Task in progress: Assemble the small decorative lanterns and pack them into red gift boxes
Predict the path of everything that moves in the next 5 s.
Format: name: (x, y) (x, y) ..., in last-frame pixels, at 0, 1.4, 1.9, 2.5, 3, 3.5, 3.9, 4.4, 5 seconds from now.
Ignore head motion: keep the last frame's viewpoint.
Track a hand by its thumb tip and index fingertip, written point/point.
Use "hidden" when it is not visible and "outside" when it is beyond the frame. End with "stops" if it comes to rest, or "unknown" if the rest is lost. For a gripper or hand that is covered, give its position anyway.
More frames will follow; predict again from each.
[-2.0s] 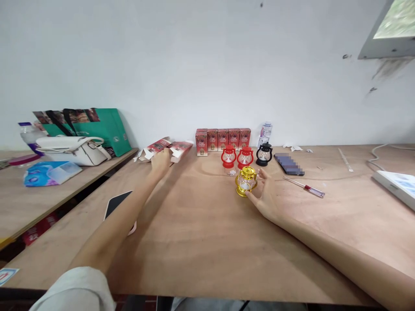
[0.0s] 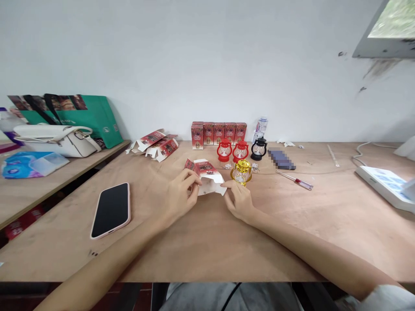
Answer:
red gift box: (205, 175) (204, 171) (200, 166) (201, 166) (202, 170) (205, 175) (205, 176) (206, 176) (203, 179)
left hand: (194, 183)/(201, 185) (207, 190)/(208, 184) (206, 189)/(209, 182) (204, 187)/(206, 184) (209, 191)/(211, 186) (206, 191)/(219, 183) (205, 191)/(216, 187) (210, 198)/(218, 183) (207, 193)/(212, 184)
right hand: (227, 191)/(220, 187) (221, 191)/(224, 183) (218, 195)/(225, 186) (217, 197)/(222, 187) (218, 194)/(227, 187) (216, 194)/(227, 188) (221, 191)/(229, 191) (223, 189)/(229, 187) (228, 197)/(221, 191)

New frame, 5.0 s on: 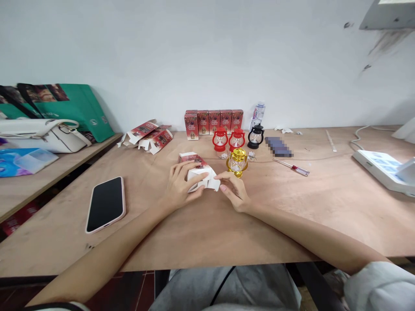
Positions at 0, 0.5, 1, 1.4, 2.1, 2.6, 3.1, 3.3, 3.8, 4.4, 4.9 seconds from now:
red gift box: (196, 169) (194, 174) (189, 175) (189, 174) (185, 173) (188, 177) (204, 177) (203, 173) (204, 173) (204, 168) (206, 174)
left hand: (202, 183)/(207, 174) (199, 187)/(208, 181) (199, 185)/(206, 178) (199, 186)/(206, 180) (201, 190)/(209, 186) (197, 187)/(206, 184) (196, 186)/(203, 177) (205, 185)/(199, 164) (213, 192)/(193, 160) (211, 185)/(201, 165) (211, 196)/(193, 152)
right hand: (222, 187)/(215, 181) (208, 195)/(209, 189) (207, 191)/(215, 192) (206, 194)/(214, 195) (206, 194)/(215, 196) (202, 192)/(214, 182) (213, 175)/(207, 171) (203, 195)/(212, 163) (200, 201)/(211, 175) (215, 184)/(232, 164) (231, 161)/(238, 159)

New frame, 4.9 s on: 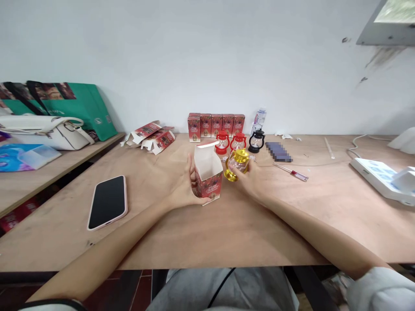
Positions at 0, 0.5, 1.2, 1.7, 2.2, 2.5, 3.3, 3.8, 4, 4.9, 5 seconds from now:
gold lantern: (237, 164) (214, 158) (213, 159) (210, 161) (215, 166) (217, 166) (214, 171) (214, 171) (212, 172) hidden hidden
red gift box: (208, 175) (209, 190) (212, 184) stops
left hand: (212, 198)/(196, 154) (214, 199)/(209, 171) (214, 199)/(208, 171) (214, 199)/(208, 172) (213, 199)/(209, 165) (214, 199)/(210, 166) (211, 198)/(208, 169) (211, 199)/(206, 166) (212, 199)/(203, 158) (215, 197)/(207, 163) (214, 196)/(208, 165)
right hand: (232, 164)/(239, 163) (223, 148)/(208, 150) (204, 165)/(214, 152) (205, 169)/(213, 158) (212, 173)/(219, 167) (216, 170)/(216, 166) (228, 156)/(223, 147) (221, 160)/(215, 153) (220, 162)/(213, 155) (217, 170)/(214, 168) (216, 170)/(208, 168)

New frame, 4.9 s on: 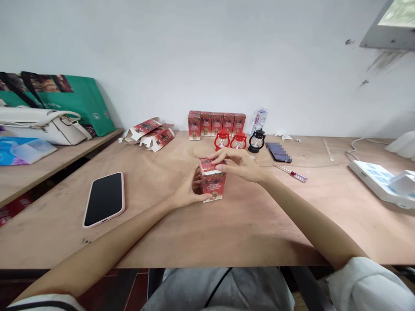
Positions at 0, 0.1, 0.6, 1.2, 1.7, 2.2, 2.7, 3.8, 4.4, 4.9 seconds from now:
red gift box: (212, 181) (212, 180) (211, 175) (200, 141) (206, 127) stops
red lantern: (222, 139) (222, 139) (222, 139) (222, 139) (222, 139) (218, 135) (212, 129) (200, 175) stops
left hand: (214, 196)/(207, 162) (213, 195)/(208, 164) (212, 187)/(210, 166) (200, 183)/(196, 170) (200, 184)/(199, 173) (200, 184)/(199, 173) (200, 183)/(198, 172) (204, 181)/(202, 166) stops
right hand: (217, 169)/(214, 167) (216, 169)/(209, 167) (211, 183)/(208, 171) (201, 144)/(196, 124) (209, 129)/(207, 116) unknown

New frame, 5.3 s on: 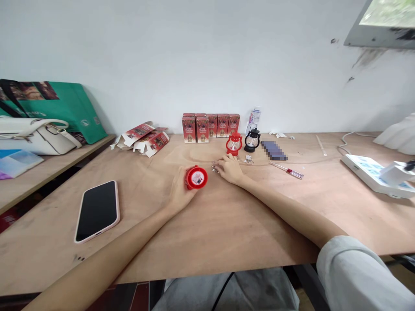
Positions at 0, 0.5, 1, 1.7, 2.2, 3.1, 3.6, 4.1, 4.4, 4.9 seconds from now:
silver button battery: hidden hidden (218, 165) (207, 185) hidden hidden hidden hidden hidden hidden
silver button battery: hidden hidden hidden (215, 170) (215, 170) (215, 171) (215, 171) (203, 186) (201, 186) hidden
right hand: (216, 166)/(215, 166) (216, 167)/(213, 168) (219, 164)/(219, 166) (210, 188)/(209, 189) (215, 183)/(209, 175) (218, 174)/(218, 174) (217, 173)/(218, 173) (205, 188)/(205, 189) (203, 186)/(202, 189) (216, 166)/(216, 168)

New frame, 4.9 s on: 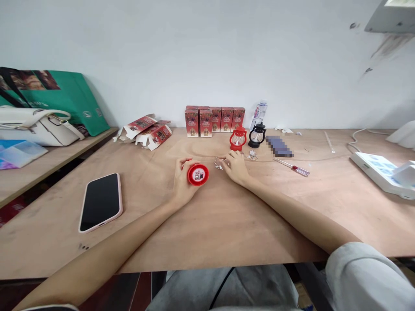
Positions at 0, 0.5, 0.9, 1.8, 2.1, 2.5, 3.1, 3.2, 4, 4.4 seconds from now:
white battery cover: (223, 157) (223, 157) (223, 157) (223, 157) (223, 157) (223, 157) (209, 157) (209, 156) (206, 164) (203, 171)
silver button battery: (217, 167) (216, 166) (215, 166) (200, 176) (199, 175) hidden hidden hidden hidden hidden
right hand: (219, 161)/(218, 162) (219, 167)/(218, 167) (219, 169)/(220, 172) (204, 176)/(201, 179) (204, 175)/(200, 180) (198, 176)/(207, 166) (211, 156)/(211, 155) (210, 158)/(211, 158) (211, 165)/(210, 160) (209, 171)/(208, 170)

